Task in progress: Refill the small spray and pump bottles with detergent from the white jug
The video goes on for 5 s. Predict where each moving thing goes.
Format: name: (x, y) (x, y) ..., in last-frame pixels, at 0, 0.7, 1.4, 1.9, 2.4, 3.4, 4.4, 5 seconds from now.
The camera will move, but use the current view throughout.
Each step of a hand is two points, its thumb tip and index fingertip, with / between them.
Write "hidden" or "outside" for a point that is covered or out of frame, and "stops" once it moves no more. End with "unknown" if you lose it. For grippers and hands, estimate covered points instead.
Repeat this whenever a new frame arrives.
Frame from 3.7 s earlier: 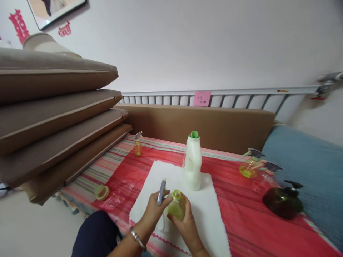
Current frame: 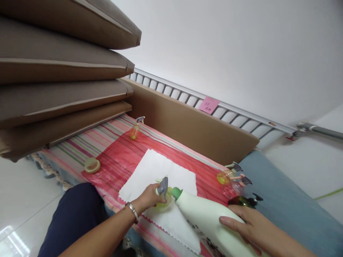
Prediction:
white detergent jug with green spout: (211, 223) (215, 221) (218, 221) (218, 221) stops
right hand: (218, 216)/(228, 229) (218, 212)/(226, 223) (219, 211)/(229, 221) (219, 211)/(229, 219) (219, 210)/(228, 218) (218, 209)/(228, 217) stops

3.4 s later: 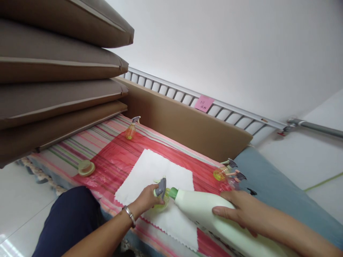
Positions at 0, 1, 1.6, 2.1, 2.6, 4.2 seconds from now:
white detergent jug with green spout: (215, 219) (214, 219) (215, 218) (215, 218) (215, 218) (178, 156)
right hand: (214, 207)/(223, 214) (211, 207)/(223, 213) (211, 207)/(223, 212) (211, 205)/(222, 211) (213, 207)/(224, 214) (179, 158)/(182, 161)

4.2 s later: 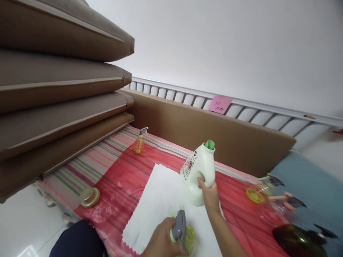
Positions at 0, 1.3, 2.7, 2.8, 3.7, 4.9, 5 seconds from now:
small yellow-green bottle: hidden (179, 236) (185, 248) (186, 249) (183, 239) (185, 248) (185, 248)
grey trigger spray head: hidden (182, 182) (184, 221) (184, 222) (191, 225) (191, 221) (191, 221)
right hand: (199, 178)/(204, 181) (173, 246)/(185, 219) unknown

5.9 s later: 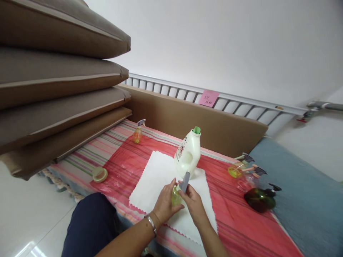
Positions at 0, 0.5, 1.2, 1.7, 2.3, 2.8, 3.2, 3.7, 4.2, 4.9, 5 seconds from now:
small yellow-green bottle: (176, 197) (176, 198) (176, 199) (176, 200) (175, 198) (175, 198) (174, 198) (175, 198) (174, 204) (174, 199) (175, 199)
left hand: (181, 207)/(175, 179) (183, 207)/(175, 179) (183, 205)/(179, 183) (181, 202)/(179, 182) (180, 205)/(177, 182) (181, 205)/(176, 180) (180, 205)/(175, 180) (180, 205)/(176, 181) (181, 193)/(182, 180) (181, 186)/(181, 184) (181, 185)/(182, 183)

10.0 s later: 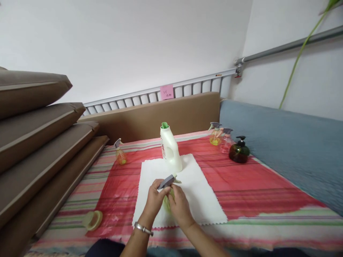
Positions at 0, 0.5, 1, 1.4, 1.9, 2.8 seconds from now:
grey trigger spray head: (167, 182) (167, 183) (167, 183) (169, 183) (169, 183) (173, 186)
left hand: (170, 187)/(170, 184) (170, 188)/(170, 184) (170, 187)/(170, 184) (171, 188)/(171, 185) (172, 188)/(171, 184) (178, 202)/(171, 187)
right hand: (169, 192)/(167, 184) (168, 191)/(168, 185) (169, 190)/(168, 186) (169, 192)/(169, 185) (170, 191)/(170, 187) (169, 184)/(170, 178)

